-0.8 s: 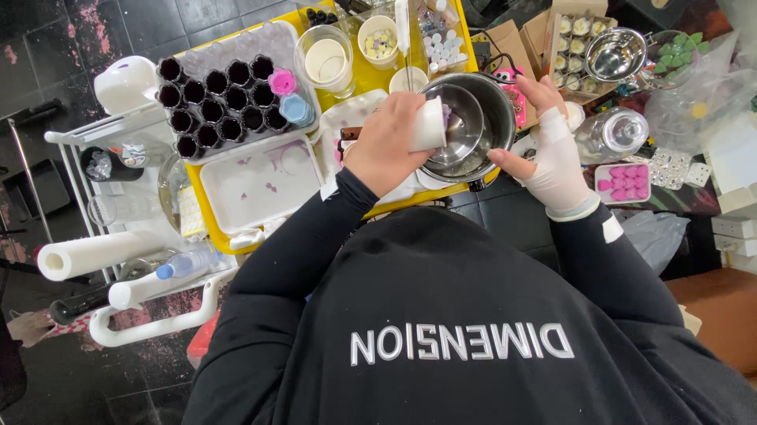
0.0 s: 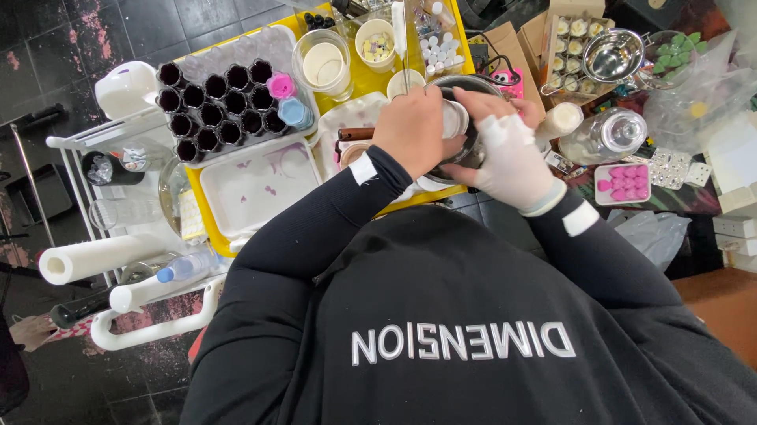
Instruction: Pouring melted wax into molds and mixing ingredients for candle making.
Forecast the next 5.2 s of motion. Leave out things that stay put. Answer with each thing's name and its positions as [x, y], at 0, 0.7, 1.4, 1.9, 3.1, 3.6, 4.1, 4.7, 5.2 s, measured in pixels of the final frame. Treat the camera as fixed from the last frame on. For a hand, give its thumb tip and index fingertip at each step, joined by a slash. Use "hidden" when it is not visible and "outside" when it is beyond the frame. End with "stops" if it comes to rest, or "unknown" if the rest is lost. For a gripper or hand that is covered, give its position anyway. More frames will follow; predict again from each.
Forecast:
white paper cup with purple wax: [452, 119] [435, 131] [439, 129] [440, 129] [438, 119] [436, 124] [439, 112] [440, 136] [434, 126]
left hand: [461, 142]/[434, 108] [413, 138]/[382, 90] [369, 170]/[351, 148] [372, 174]/[358, 152] [373, 178]/[357, 157] [412, 165]/[388, 127] [448, 155]/[416, 82] [449, 162]/[454, 112] [444, 137]/[449, 117]
right hand: [446, 171]/[459, 93] [433, 148]/[428, 118] [430, 144]/[433, 129] [431, 143]/[428, 129] [432, 135]/[429, 117] [427, 138]/[430, 117] [432, 145]/[424, 89] [476, 89]/[483, 54] [471, 96]/[474, 75]

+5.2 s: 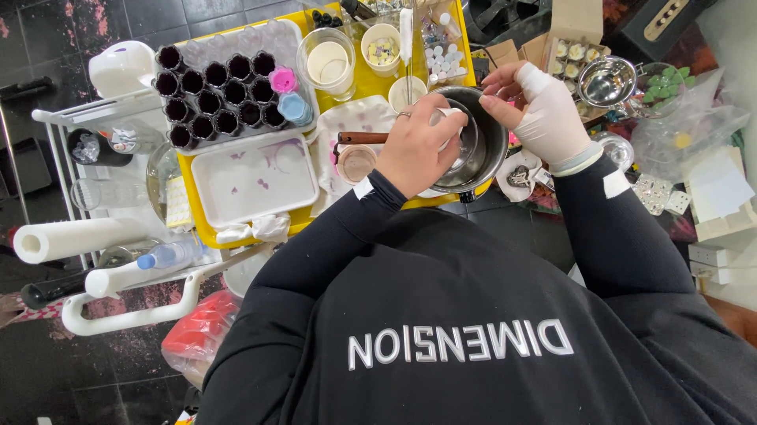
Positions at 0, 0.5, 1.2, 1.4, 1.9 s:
white paper cup with purple wax: [446, 129] [447, 136] [450, 139] [453, 143] [446, 144]
left hand: [455, 140]/[462, 121] [458, 126]/[450, 123] [460, 127]/[452, 119] [461, 128]/[453, 119] [451, 133]/[446, 123]
right hand: [485, 103]/[488, 82] [481, 106]/[485, 89] [466, 67]/[472, 58] [433, 48]/[440, 44] [387, 23]/[383, 14]

